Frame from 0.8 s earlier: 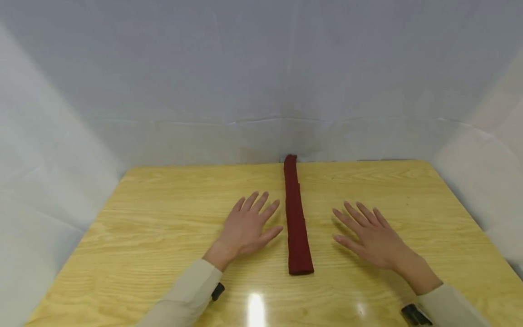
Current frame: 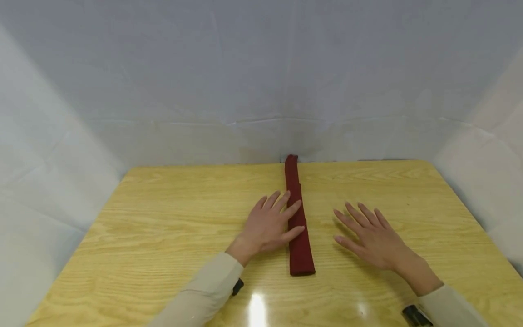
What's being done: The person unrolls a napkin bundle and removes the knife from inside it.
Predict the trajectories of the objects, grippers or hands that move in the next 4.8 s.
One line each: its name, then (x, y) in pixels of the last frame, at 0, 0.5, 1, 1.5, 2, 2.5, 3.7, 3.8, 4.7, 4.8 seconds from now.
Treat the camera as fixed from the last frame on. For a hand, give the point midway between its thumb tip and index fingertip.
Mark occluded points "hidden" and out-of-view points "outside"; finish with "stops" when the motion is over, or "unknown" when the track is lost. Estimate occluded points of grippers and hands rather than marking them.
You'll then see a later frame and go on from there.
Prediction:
dark red cloth napkin: (297, 218) (297, 218) (297, 218) (297, 218) (293, 220) (286, 220) (272, 217) stops
left hand: (293, 213) (300, 214) (305, 218) (300, 222) (292, 217) (281, 216) (268, 213) (270, 214) (279, 213) (280, 212)

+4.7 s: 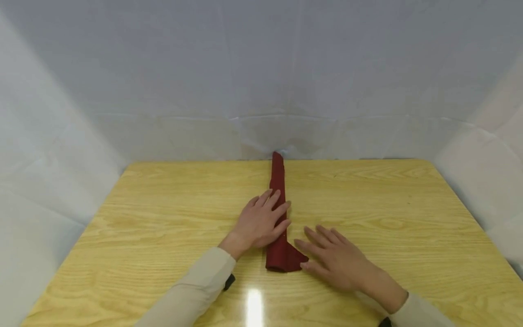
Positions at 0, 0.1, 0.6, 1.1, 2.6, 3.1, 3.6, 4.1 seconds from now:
dark red cloth napkin: (279, 216) (280, 216) (280, 217) (279, 217) (265, 239) (261, 237) (256, 233) (252, 231)
left hand: (282, 210) (283, 210) (283, 210) (279, 210) (278, 208) (267, 212) (250, 210) (237, 211)

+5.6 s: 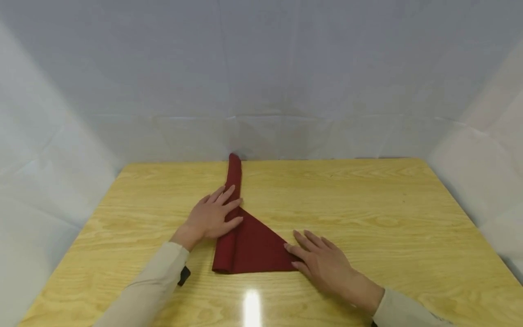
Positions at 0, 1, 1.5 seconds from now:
dark red cloth napkin: (247, 233) (234, 234) (235, 235)
left hand: (236, 207) (200, 208) (212, 206)

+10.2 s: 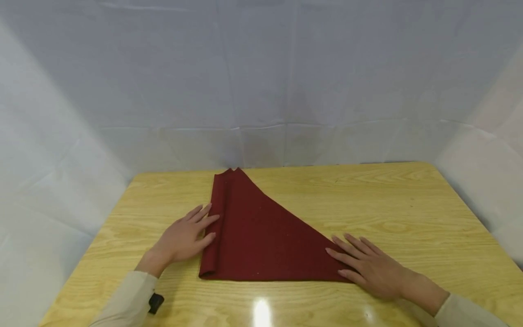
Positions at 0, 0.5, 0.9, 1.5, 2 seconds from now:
left hand: (212, 223) (206, 223) (218, 224) (221, 230) (215, 230)

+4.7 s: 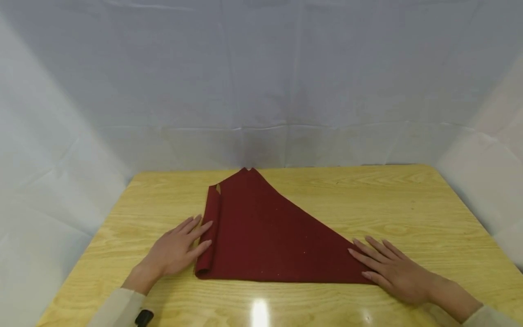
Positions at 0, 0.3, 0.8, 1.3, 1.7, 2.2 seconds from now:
left hand: (206, 230) (207, 228) (222, 228) (223, 232) (214, 233) (201, 232)

